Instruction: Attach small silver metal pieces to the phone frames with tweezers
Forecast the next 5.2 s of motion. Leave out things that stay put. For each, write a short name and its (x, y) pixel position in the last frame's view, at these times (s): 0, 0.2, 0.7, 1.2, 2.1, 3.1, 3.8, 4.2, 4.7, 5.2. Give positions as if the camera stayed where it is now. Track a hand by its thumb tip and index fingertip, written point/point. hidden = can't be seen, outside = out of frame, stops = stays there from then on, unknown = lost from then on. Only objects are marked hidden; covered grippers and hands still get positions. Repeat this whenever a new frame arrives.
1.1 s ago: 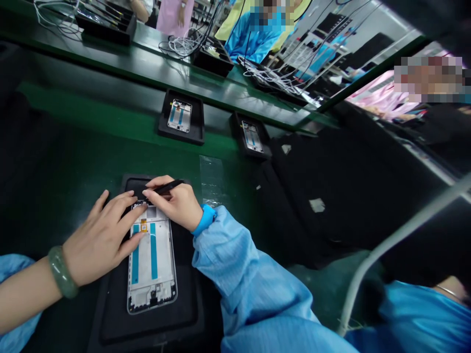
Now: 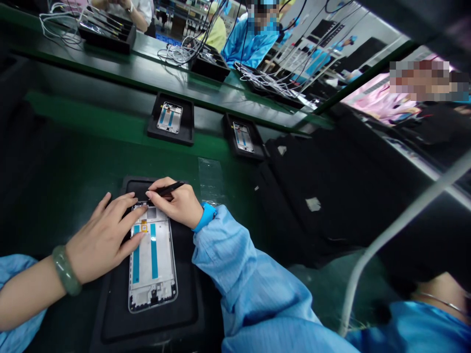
black tweezers: (166, 189) (161, 192) (169, 193) (176, 165) hidden hidden (267, 199) (250, 215) (244, 214) (249, 211)
black tray with phone frame: (152, 260) (152, 260) (152, 260) (152, 257) (101, 107) (76, 92) (50, 98) stops
black tray with phone frame: (171, 119) (171, 119) (171, 119) (171, 119) (171, 119) (157, 115) (136, 253) (140, 272) stops
right hand: (149, 194)/(148, 192) (145, 195)/(144, 193) (149, 196)/(147, 191) (174, 169)/(173, 168) (150, 110)/(155, 118) (181, 152)/(180, 147) (253, 201)/(236, 215) (235, 206)/(239, 212) (229, 206)/(232, 213) (239, 200)/(239, 209)

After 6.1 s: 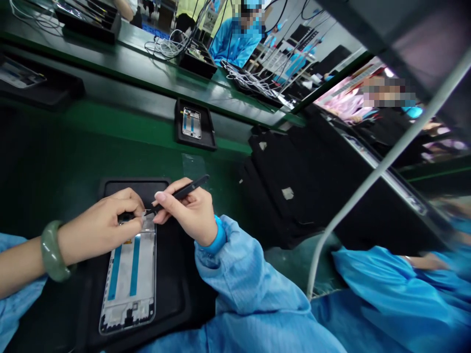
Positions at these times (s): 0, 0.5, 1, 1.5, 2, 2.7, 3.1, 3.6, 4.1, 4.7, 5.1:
black tweezers: (179, 193) (156, 195) (157, 194) (158, 194) (173, 186) (157, 192) (157, 196) (158, 193) (158, 194) (150, 203) (161, 195)
small silver metal piece: (146, 212) (132, 210) (132, 211) (133, 212) (132, 211) (132, 211) hidden hidden hidden hidden hidden
left hand: (146, 218)/(141, 227) (115, 246)/(126, 224) (116, 246)/(126, 224) (115, 241)/(133, 218) (119, 238)/(134, 218) (119, 241)/(137, 217) (119, 244)/(139, 217) (117, 244)/(138, 217) (116, 244)/(137, 217) stops
right hand: (156, 192)/(164, 197) (139, 189)/(147, 196) (140, 190)/(147, 198) (138, 192)/(146, 198) (153, 183)/(157, 186) (137, 195)/(143, 195) (137, 199)/(141, 201) (139, 194)/(145, 197) (136, 198)/(142, 200) (129, 206)/(132, 206) (141, 195)/(145, 194)

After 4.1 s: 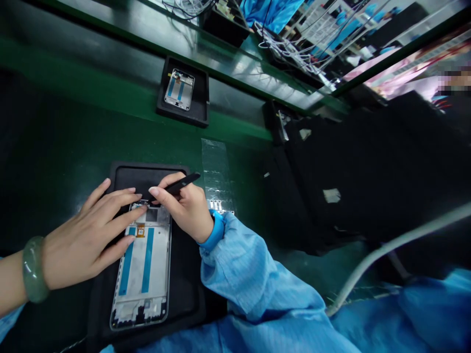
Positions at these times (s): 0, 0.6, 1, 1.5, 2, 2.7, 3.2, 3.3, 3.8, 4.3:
black tweezers: (175, 186) (166, 196) (179, 188) (170, 192) (171, 190) (161, 197) (172, 189) (170, 189) (169, 194) (160, 203)
right hand: (150, 189)/(156, 191) (142, 198)/(145, 198) (155, 187)/(161, 186) (144, 196)/(149, 192) (146, 192)/(152, 190) (141, 195)/(145, 197) (146, 192)/(153, 190) (146, 192)/(153, 190) (148, 193)/(153, 194) (145, 196)/(148, 202)

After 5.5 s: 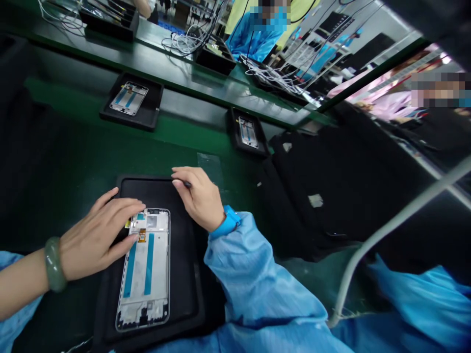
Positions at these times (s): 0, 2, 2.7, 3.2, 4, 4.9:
black tweezers: (184, 181) (244, 209) (240, 213) (239, 212) (204, 197) (155, 189)
black tray with phone frame: (149, 263) (115, 96) stops
small silver metal piece: hidden hidden (212, 217) (212, 217) (165, 210) (130, 205)
left hand: (132, 234)/(145, 209) (147, 139)/(130, 135) (207, 246)/(214, 227) (208, 245)/(214, 227) (165, 216)/(159, 222) (121, 234)/(124, 212)
right hand: (178, 180)/(172, 177) (229, 203)/(233, 206) (227, 207)/(230, 210) (225, 206)/(228, 208) (184, 197)/(184, 193) (132, 192)/(144, 192)

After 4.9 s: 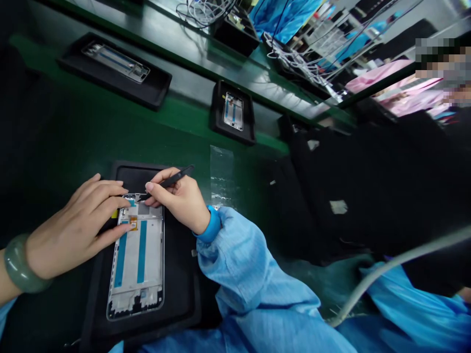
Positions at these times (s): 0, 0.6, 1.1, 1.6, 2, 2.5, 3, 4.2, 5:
black tweezers: (166, 182) (166, 182) (183, 175) (172, 179) (168, 182) (163, 187) (166, 184) (161, 181) (155, 193)
left hand: (127, 228)/(130, 204) (127, 227)/(131, 205) (125, 225)/(137, 206) (127, 225)/(138, 200) stops
right hand: (141, 185)/(153, 185) (139, 188)/(151, 186) (152, 176)/(160, 177) (146, 185)/(153, 174) (145, 187)/(149, 180) (142, 190)/(141, 187) (143, 188)/(148, 184) (138, 187)/(142, 184) (144, 186)/(143, 189)

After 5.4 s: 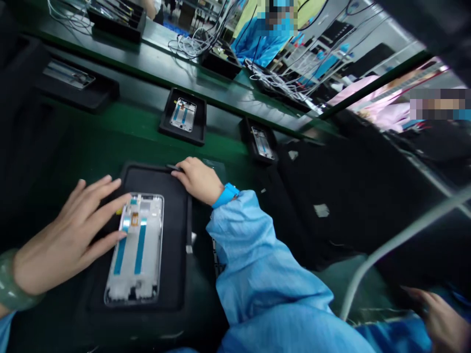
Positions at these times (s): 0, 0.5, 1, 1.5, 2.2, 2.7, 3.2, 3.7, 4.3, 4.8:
black tweezers: (175, 168) (186, 189) (199, 215) (215, 245) (247, 221) (241, 218) (232, 214) (186, 204) (177, 192) (172, 195)
black tray with phone frame: (141, 247) (149, 200) (162, 119) stops
black tray with phone frame: (183, 116) (183, 116) (171, 173) (159, 231) (147, 270) stops
small silver metal piece: hidden hidden hidden hidden (217, 224) (215, 222) (200, 224) (153, 222) (146, 211) (145, 211)
left hand: (121, 232)/(132, 198) (117, 213)/(126, 188) (141, 196)/(144, 178) (129, 170)/(132, 154) (209, 256)/(213, 231) (213, 255)/(214, 237) (199, 222)/(193, 225) (152, 229)/(150, 228) (133, 238)/(137, 217) (133, 240)/(138, 220)

